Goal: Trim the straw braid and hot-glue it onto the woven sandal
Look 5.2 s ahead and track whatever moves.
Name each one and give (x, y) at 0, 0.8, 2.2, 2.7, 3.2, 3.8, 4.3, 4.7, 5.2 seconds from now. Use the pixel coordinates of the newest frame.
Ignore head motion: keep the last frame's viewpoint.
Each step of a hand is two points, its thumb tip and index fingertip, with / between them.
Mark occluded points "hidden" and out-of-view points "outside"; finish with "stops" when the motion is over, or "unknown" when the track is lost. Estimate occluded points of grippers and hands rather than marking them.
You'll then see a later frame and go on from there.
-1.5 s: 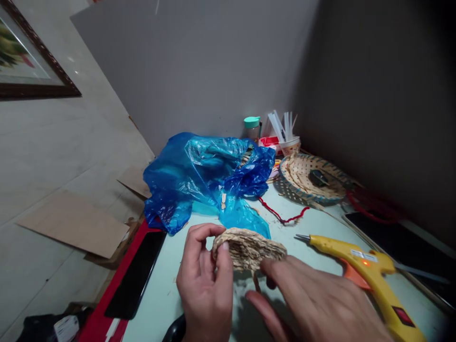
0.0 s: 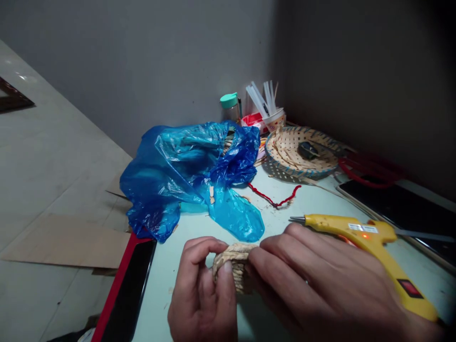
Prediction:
woven straw sandal sole with trailing braid: (241, 266) (244, 265) (253, 279) (260, 275) (250, 278) (260, 284) (271, 293) (271, 285) (268, 266)
left hand: (216, 254)/(224, 252) (236, 255)/(233, 250) (225, 269)/(227, 269) unknown
right hand: (261, 258)/(250, 266) (261, 252)/(266, 272) (276, 255)/(274, 275) (286, 252)/(278, 280) (278, 254)/(261, 267) (267, 249)/(268, 267) (267, 250)/(268, 258) (262, 246)/(265, 248) (261, 237)/(264, 242)

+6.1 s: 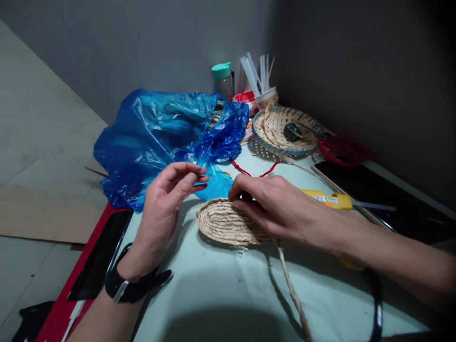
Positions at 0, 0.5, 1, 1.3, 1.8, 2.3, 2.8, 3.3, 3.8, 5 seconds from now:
woven straw sandal sole with trailing braid: (234, 224) (234, 217) (225, 216) (211, 200) (210, 196) (225, 213) (229, 221) (219, 206) (219, 205) hidden
left hand: (200, 171)/(200, 172) (220, 190)/(222, 179) (220, 201)/(229, 194) (196, 195)/(205, 186) (186, 199)/(192, 184) (202, 192)/(200, 190) (213, 199)/(213, 196) (203, 201)/(212, 188) (200, 206)/(199, 185) unknown
right hand: (238, 201)/(237, 207) (237, 195)/(234, 193) (231, 203)/(232, 202) (235, 202)/(239, 198) (263, 180)/(248, 182) (261, 177)/(258, 188) (250, 189)/(253, 211) (256, 210)/(224, 208) (252, 207)/(230, 201) unknown

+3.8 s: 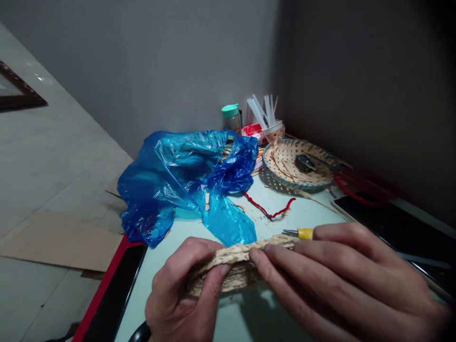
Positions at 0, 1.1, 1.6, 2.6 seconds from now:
woven straw sandal sole with trailing braid: (239, 266) hidden (244, 274) (244, 246)

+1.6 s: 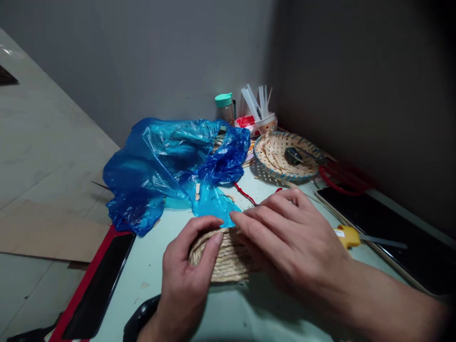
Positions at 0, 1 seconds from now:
woven straw sandal sole with trailing braid: (228, 256) (229, 230)
left hand: (217, 231)/(223, 228) (196, 236)/(213, 231)
right hand: (245, 233)/(234, 221) (349, 278)/(332, 253)

